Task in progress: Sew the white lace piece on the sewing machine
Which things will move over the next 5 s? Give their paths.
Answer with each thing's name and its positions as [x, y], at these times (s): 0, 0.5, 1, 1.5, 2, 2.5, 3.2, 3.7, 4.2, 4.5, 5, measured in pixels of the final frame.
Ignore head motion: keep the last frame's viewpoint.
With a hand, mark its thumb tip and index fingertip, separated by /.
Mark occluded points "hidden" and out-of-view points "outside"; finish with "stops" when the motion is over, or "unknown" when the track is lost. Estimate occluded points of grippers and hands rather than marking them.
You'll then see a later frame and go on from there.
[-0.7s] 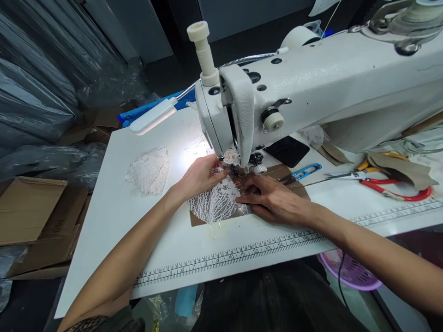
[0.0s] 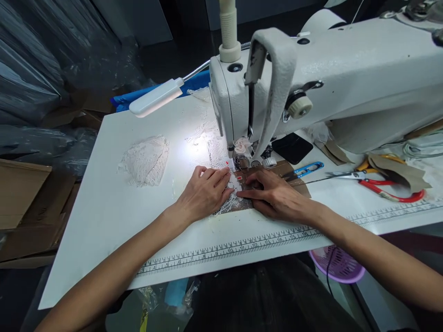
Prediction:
white lace piece: [228, 187] [229, 182] [230, 178] [231, 176] [232, 177] [229, 174] [224, 166] [224, 159] [221, 157] stops
left hand: [232, 190]/[233, 177] [232, 183]/[235, 172] [231, 182]/[236, 172] [231, 181]/[237, 171] [230, 180]/[237, 170] [231, 180]/[235, 171] [231, 184]/[236, 174] [230, 182]/[235, 172] stops
right hand: [252, 201]/[237, 198] [251, 191]/[238, 186] [250, 189]/[237, 186] [251, 187]/[238, 184] [251, 189]/[239, 185] [253, 181]/[239, 176] [251, 190]/[237, 183] stops

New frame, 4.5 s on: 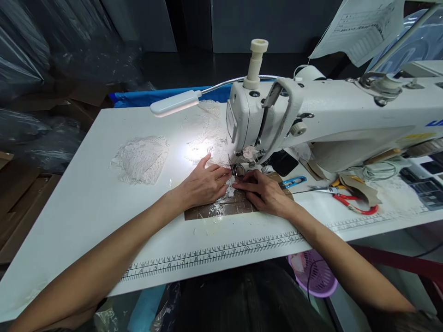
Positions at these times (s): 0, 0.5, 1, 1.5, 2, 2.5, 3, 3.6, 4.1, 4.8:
blue thread snips: [292, 183] [292, 183] [292, 183] [292, 183] [292, 183] [292, 183] [292, 183] [292, 183] [286, 184] [259, 183]
left hand: [229, 186]/[234, 179] [229, 184]/[233, 177] [231, 181]/[231, 171] [230, 184]/[231, 178] [229, 177]/[231, 178] [231, 184]/[232, 186] [232, 190]/[235, 187] [229, 182]/[231, 183] [225, 184]/[231, 191] [231, 177]/[227, 163]
right hand: [247, 193]/[234, 188] [247, 193]/[234, 186] [246, 190]/[235, 181] [254, 184]/[242, 174] [247, 193]/[235, 185] [259, 183]/[246, 179] [265, 180]/[251, 176] [260, 189]/[246, 184] [287, 188]/[274, 176] [256, 186]/[256, 184]

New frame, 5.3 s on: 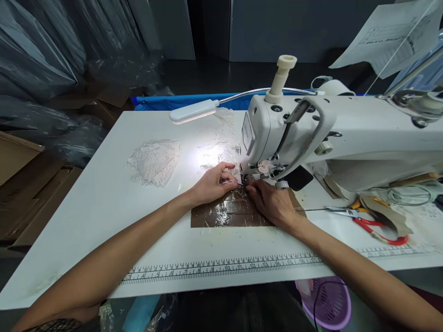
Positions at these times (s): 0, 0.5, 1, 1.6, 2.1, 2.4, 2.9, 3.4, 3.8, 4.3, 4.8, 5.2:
white lace piece: [231, 169] [231, 168] [232, 168] [230, 192] [237, 184] [237, 181] [234, 173] [235, 172] [235, 171] [232, 171] [231, 167] [229, 163]
blue thread snips: [250, 186] [246, 184] [245, 185] [285, 195] [293, 201] [294, 203] [303, 201] stops
left hand: [238, 186]/[237, 171] [237, 185]/[238, 171] [237, 186]/[239, 172] [238, 178]/[238, 180] [243, 221]/[242, 222] [237, 197]/[236, 196] [239, 194]/[240, 194] [239, 194]/[243, 195] [240, 195]/[242, 196] [237, 203]/[242, 198] [237, 201]/[241, 194] [237, 200]/[242, 188]
right hand: [249, 187]/[252, 188] [242, 185]/[248, 185] [239, 185]/[244, 187] [285, 198]/[287, 202] [296, 196]/[290, 193] [293, 201]/[289, 199] [258, 191]/[252, 189] [256, 197]/[244, 189] [255, 197]/[244, 190] [255, 200]/[242, 194] [252, 198]/[243, 189] [255, 198]/[244, 190]

